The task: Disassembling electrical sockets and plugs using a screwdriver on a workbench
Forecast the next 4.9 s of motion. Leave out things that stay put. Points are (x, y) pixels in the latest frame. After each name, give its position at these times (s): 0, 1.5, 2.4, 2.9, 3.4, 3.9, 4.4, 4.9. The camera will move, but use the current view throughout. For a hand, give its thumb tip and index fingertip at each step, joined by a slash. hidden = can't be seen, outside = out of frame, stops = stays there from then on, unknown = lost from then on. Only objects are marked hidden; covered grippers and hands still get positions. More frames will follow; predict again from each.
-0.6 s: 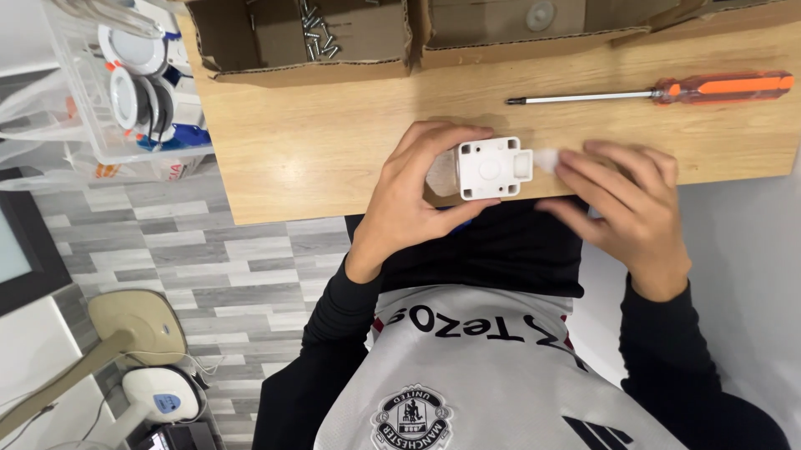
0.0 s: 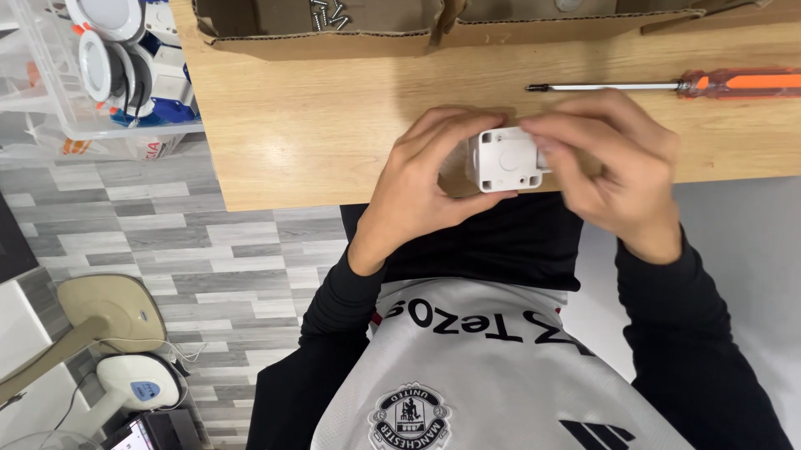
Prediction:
left hand: (514, 193)/(498, 119) (513, 178)/(495, 123) stops
right hand: (542, 131)/(532, 120) (519, 123)/(501, 123) stops

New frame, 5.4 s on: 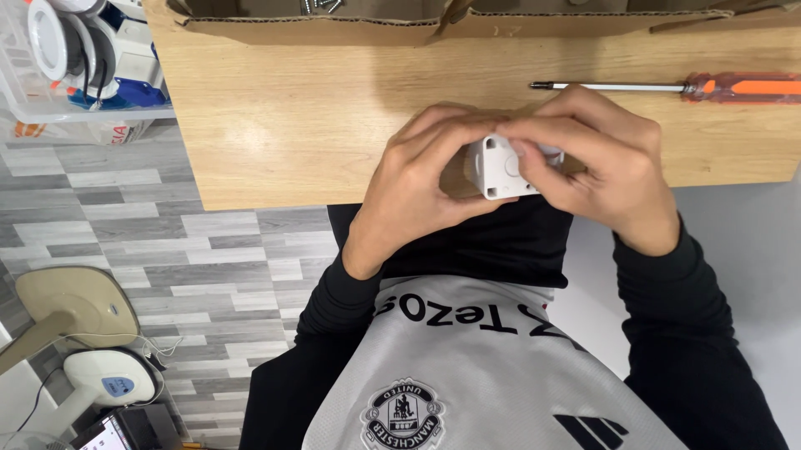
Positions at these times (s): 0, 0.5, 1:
right hand: (516, 132)/(504, 123) (522, 134)/(512, 125) (580, 131)/(577, 117)

